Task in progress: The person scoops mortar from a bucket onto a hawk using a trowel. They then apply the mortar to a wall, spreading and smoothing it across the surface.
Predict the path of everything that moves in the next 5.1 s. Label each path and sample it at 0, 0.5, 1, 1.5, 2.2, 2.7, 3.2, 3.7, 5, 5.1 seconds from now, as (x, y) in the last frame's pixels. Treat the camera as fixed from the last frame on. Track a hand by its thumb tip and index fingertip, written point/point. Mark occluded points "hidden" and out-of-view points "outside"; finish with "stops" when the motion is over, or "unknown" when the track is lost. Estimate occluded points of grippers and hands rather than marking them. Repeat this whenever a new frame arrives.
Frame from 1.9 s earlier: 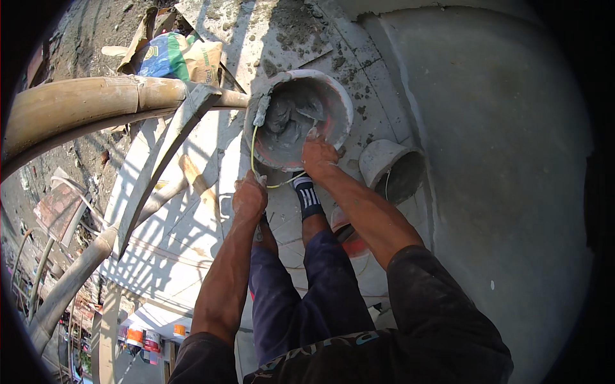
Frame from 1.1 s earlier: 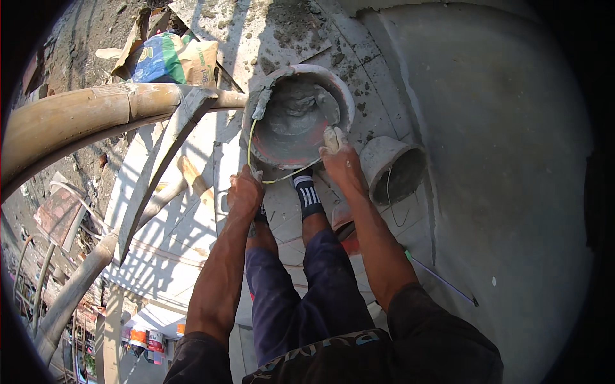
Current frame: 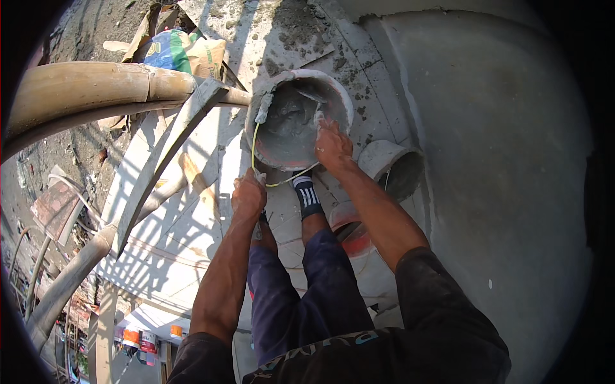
pointed trowel with wooden handle: (316, 108) (294, 139) (314, 109) (294, 143) (295, 130) (321, 152) (326, 167) (358, 182) (326, 150) (316, 145)
rectangular steel plastering float: (232, 180) (233, 179) (230, 178) (231, 180) (229, 183) (219, 206) (282, 156) (277, 149) (304, 183) (295, 190)
left hand: (264, 179)/(253, 172) (265, 179)/(254, 173) (263, 178)/(252, 172) (265, 180)/(252, 174) (261, 179)/(248, 176) (237, 216)/(228, 211) (296, 184)/(292, 167) (291, 166)/(285, 153) (284, 168)/(300, 163) (272, 178)/(286, 173)
right hand: (321, 141)/(324, 123) (291, 167)/(293, 162) (312, 142)/(320, 122) (293, 170)/(296, 162) (297, 159)/(298, 144) (323, 181)/(323, 177) (341, 190)/(332, 187) (371, 212)/(376, 187) (337, 195)/(342, 175) (329, 175)/(335, 161)

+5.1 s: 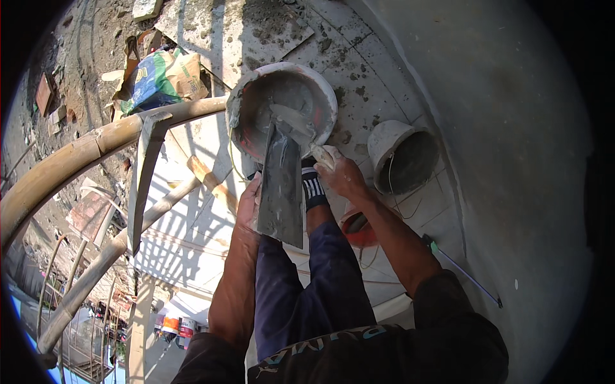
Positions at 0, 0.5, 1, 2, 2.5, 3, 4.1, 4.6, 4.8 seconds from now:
pointed trowel with wooden handle: (304, 136) (297, 108) (272, 132) (325, 188) (301, 227) (362, 157) hidden hidden hidden
rectangular steel plastering float: (282, 185) (263, 204) (232, 189) (261, 146) hidden hidden hidden outside outside
left hand: (256, 175)/(271, 169) (232, 204)/(250, 205) (206, 193)/(221, 180) (246, 145)/(262, 137) unknown
right hand: (319, 166)/(328, 150) (301, 134)/(307, 119) (276, 158)/(283, 151) (320, 249)/(335, 224) (274, 279)/(295, 260) (337, 244)/(365, 216) (319, 100)/(324, 107) (322, 81)/(323, 91) (320, 74)/(322, 87)

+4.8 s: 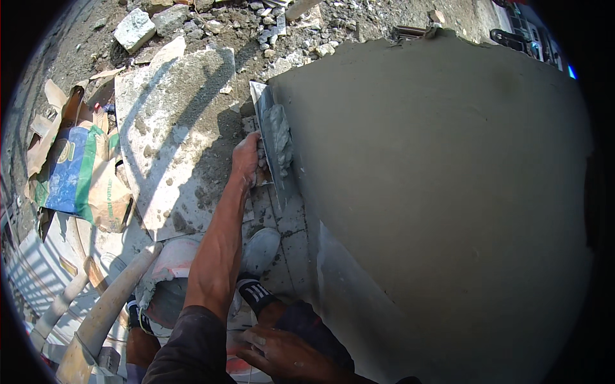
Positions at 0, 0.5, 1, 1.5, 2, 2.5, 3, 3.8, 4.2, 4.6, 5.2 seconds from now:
rectangular steel plastering float: (271, 144) (284, 136) (299, 146) (383, 184) hidden hidden (255, 187) (279, 150) (284, 146) (315, 155) hidden
left hand: (258, 132)/(266, 141) (266, 122)/(268, 132) (278, 127)/(280, 145) (349, 152)/(347, 183) unknown
right hand: (246, 358)/(242, 353) (237, 363)/(232, 346) (241, 344)/(238, 328) (283, 354)/(285, 340) (312, 379)/(311, 369) outside/(297, 374) (282, 371)/(296, 356) (296, 365)/(307, 350) (294, 362)/(307, 346) (285, 360)/(299, 347) (274, 368)/(284, 352)

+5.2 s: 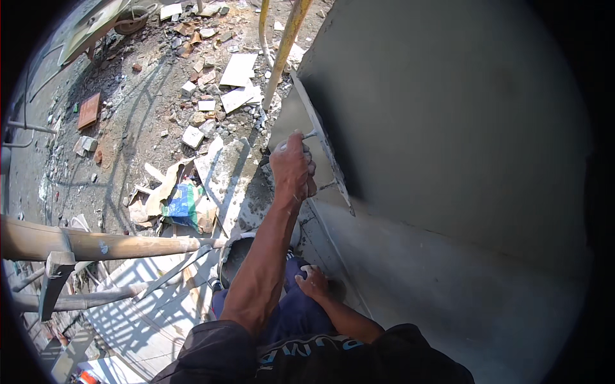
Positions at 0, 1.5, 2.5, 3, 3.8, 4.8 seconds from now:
rectangular steel plastering float: (323, 146) (342, 186) (323, 186) (380, 217) (313, 177) (302, 182)
left hand: (300, 132)/(304, 147) (323, 195)/(318, 201) (305, 182)/(308, 189) (353, 228)/(357, 233) (302, 184)/(303, 194) (291, 178)/(292, 186)

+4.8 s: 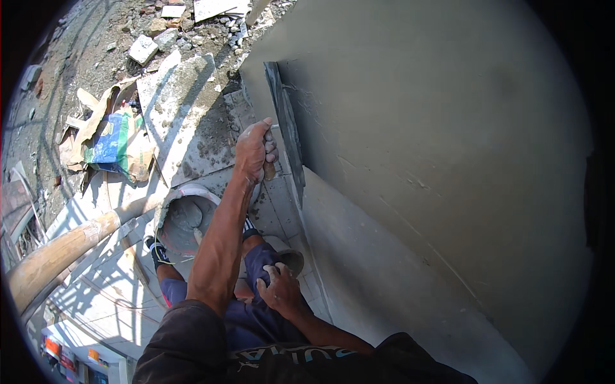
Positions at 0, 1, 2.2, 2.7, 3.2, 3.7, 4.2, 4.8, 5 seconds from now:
rectangular steel plastering float: (285, 130) hidden (507, 313) hidden hidden hidden (467, 253) (389, 19) hidden
right hand: (261, 281)/(269, 266) (247, 286)/(259, 271) (273, 298)/(273, 294) (264, 284)/(264, 279) (261, 262)/(255, 267) (281, 290)/(277, 285) (306, 298)/(303, 291) (293, 305)/(290, 299) (284, 301)/(280, 296)

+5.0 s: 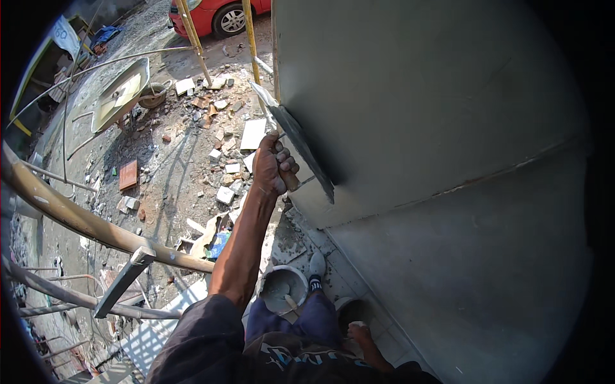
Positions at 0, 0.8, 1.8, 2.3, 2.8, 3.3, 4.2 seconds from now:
rectangular steel plastering float: (296, 142) hidden (329, 156) hidden (322, 125) (401, 250) (509, 168)
right hand: (349, 323)/(349, 324) (332, 307)/(330, 310) (342, 310)/(338, 310) (329, 318)/(327, 319) (341, 314)/(338, 313) (352, 340)/(351, 340) (338, 325)/(336, 327)

